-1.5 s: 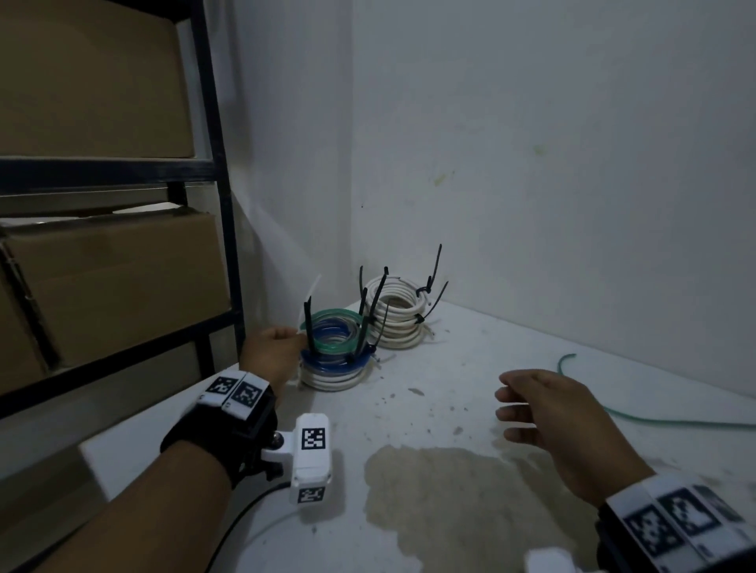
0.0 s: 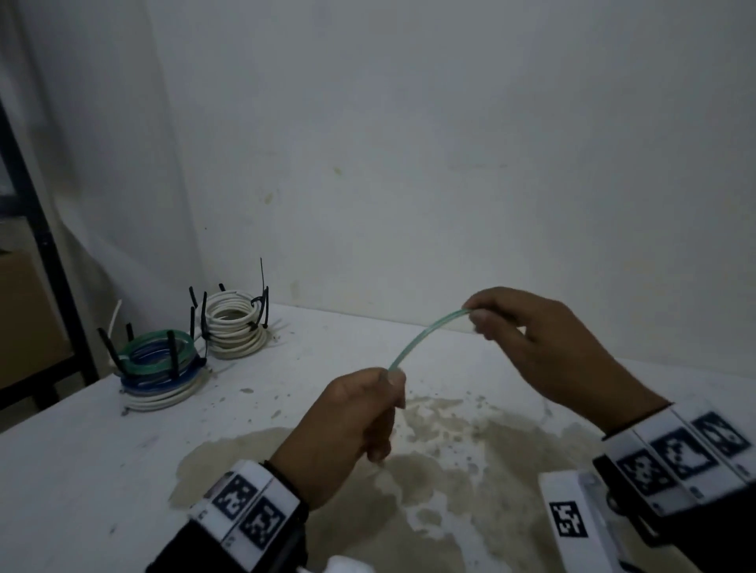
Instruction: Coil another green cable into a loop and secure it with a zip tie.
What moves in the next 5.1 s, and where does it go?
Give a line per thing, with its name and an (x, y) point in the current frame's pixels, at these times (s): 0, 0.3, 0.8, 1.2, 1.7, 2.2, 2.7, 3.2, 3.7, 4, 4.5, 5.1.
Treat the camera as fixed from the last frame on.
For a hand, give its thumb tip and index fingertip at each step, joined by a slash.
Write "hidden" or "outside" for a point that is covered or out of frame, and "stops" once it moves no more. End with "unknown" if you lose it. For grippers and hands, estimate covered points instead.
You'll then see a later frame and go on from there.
green cable: (428, 331) (443, 334) (353, 429) (367, 392) (389, 415) (426, 438) (363, 314) (360, 319) (426, 386) (440, 414) (448, 390) (481, 422)
left hand: (401, 367)/(399, 410) (284, 265)/(309, 279) (267, 309)/(290, 325) (339, 354)/(338, 383) (377, 354)/(398, 395) (413, 368)/(434, 406) (278, 270)/(273, 286) (225, 292)/(231, 304) (312, 323)/(323, 337) (364, 340)/(375, 363) (439, 378)/(453, 425) (466, 402)/(483, 452)
right hand: (470, 307)/(466, 322) (465, 389)/(475, 393) (445, 463)/(427, 456) (402, 375)/(396, 353) (435, 367)/(414, 321) (426, 364)/(407, 373) (488, 388)/(489, 366) (486, 429)/(438, 409) (454, 396)/(454, 430) (420, 428)/(435, 472) (443, 391)/(439, 427) (481, 359)/(501, 416)

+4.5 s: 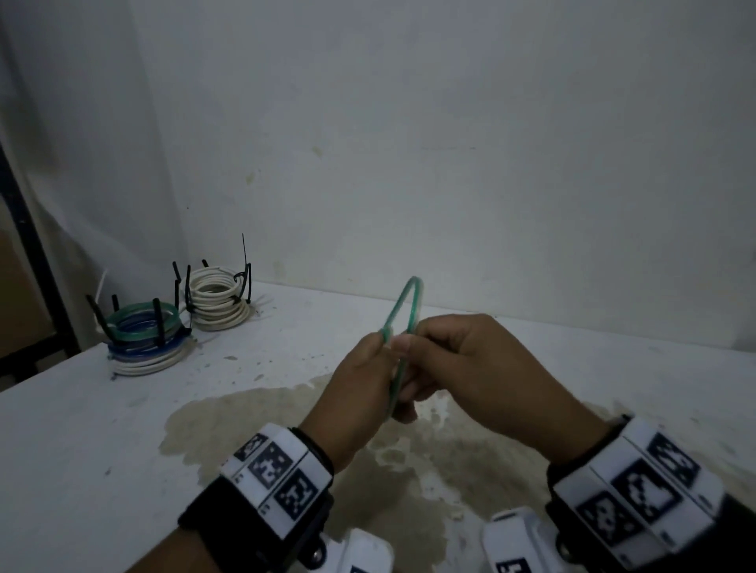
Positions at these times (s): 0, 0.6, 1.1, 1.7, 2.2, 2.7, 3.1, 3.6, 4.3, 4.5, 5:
green cable: (404, 337) (431, 364) (481, 360) (543, 383) (536, 392) (586, 364) (596, 373) (545, 389) (491, 417) (502, 402) (513, 404)
left hand: (399, 330)/(410, 370) (420, 347)/(431, 386) (479, 365)/(491, 360) (513, 353)/(510, 363) (504, 354)/(514, 362) (468, 400)/(505, 409) (505, 434)/(493, 428) (548, 417)/(554, 410) (487, 345)/(469, 355) (477, 332)/(497, 355) (508, 344)/(504, 372)
right hand: (397, 333)/(394, 365) (433, 311)/(451, 361) (491, 331)/(465, 348) (585, 336)/(560, 352) (586, 339)/(542, 347) (660, 332)/(642, 340) (671, 352)/(630, 338) (549, 365)/(530, 379) (511, 379)/(499, 416) (538, 369)/(506, 373) (552, 373)/(537, 344)

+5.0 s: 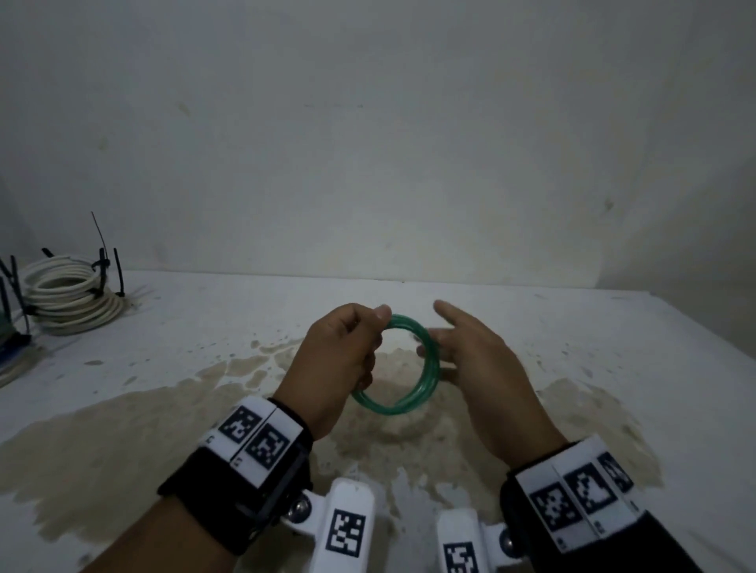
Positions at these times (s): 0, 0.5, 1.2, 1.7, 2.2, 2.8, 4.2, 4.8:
green cable: (397, 365) (481, 372) (502, 438) (496, 437) (422, 377) (412, 375) (410, 408) (413, 403)
white zip tie: hidden hidden (705, 492) (709, 507) (475, 347) (431, 379) (428, 344) (429, 363)
left hand: (386, 306)/(386, 335) (452, 325)/(480, 329) (471, 380)/(498, 391) (462, 385)/(489, 389) (388, 346)/(411, 339) (394, 338)/(405, 352) (414, 354)/(425, 345) (423, 356)/(428, 363)
right hand: (433, 329)/(420, 302) (514, 325)/(485, 318) (740, 509)/outside outside (513, 356)/(507, 382) (413, 361)/(394, 363) (441, 341)/(433, 327) (438, 348)/(431, 354)

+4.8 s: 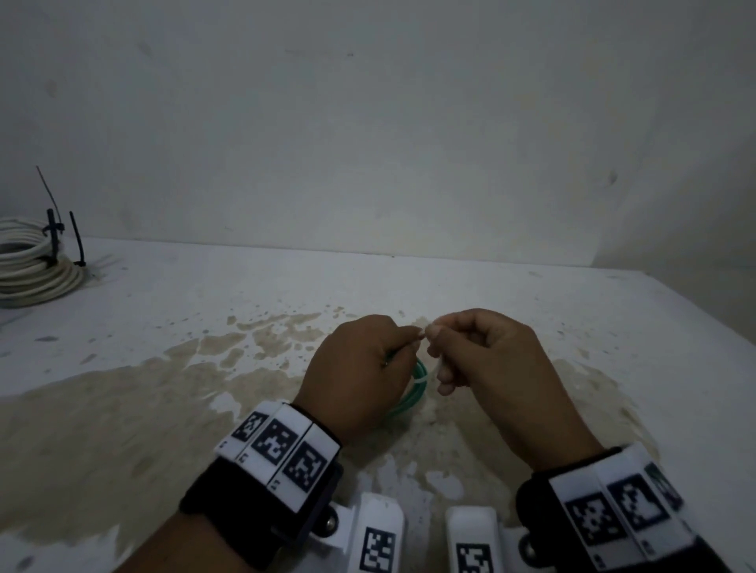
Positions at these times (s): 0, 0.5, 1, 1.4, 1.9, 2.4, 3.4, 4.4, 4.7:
green cable: (404, 386) (412, 370) (413, 389) (422, 388) (426, 399) (416, 397) (439, 412) (432, 400) (430, 387)
white zip tie: (423, 343) (423, 347) (435, 354) (428, 361) (434, 339) (440, 322) (458, 345) (457, 323) (471, 309)
left hand: (416, 335)/(422, 343) (418, 330)/(420, 343) (421, 337)/(425, 356) (426, 341)/(413, 372) (431, 325)/(441, 323) (421, 337)/(425, 341) (420, 330)/(417, 353) (431, 333)/(439, 328) (434, 329)/(438, 334)
right hand: (433, 326)/(426, 333) (429, 330)/(428, 339) (433, 320)/(427, 315) (428, 329)/(416, 351) (438, 327)/(427, 317) (472, 296)/(465, 303) (427, 337)/(422, 329) (436, 331)/(436, 337) (442, 320)/(437, 326)

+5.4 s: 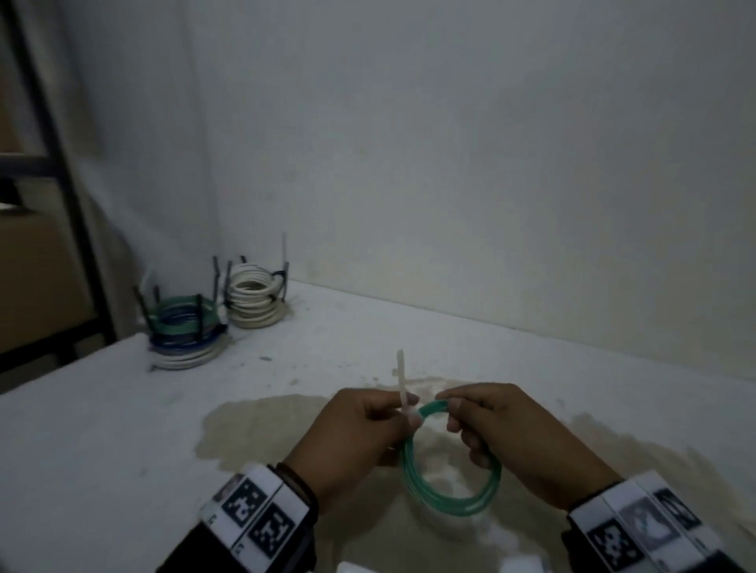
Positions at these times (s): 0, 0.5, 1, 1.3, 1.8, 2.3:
green cable: (451, 458) (212, 351) (184, 264) (184, 238) (179, 279) (174, 301)
white zip tie: (403, 384) (148, 298) (166, 243) (176, 219) (182, 257) (169, 262)
left hand: (421, 412)/(426, 404) (168, 329)/(181, 323) (141, 250)/(146, 251) (151, 230)/(155, 228) (152, 271)/(155, 271) (140, 302)/(147, 297)
right hand: (450, 397)/(430, 406) (254, 312)/(244, 332) (217, 259)/(208, 265) (205, 241)/(204, 243) (205, 283)/(198, 291) (211, 296)/(203, 299)

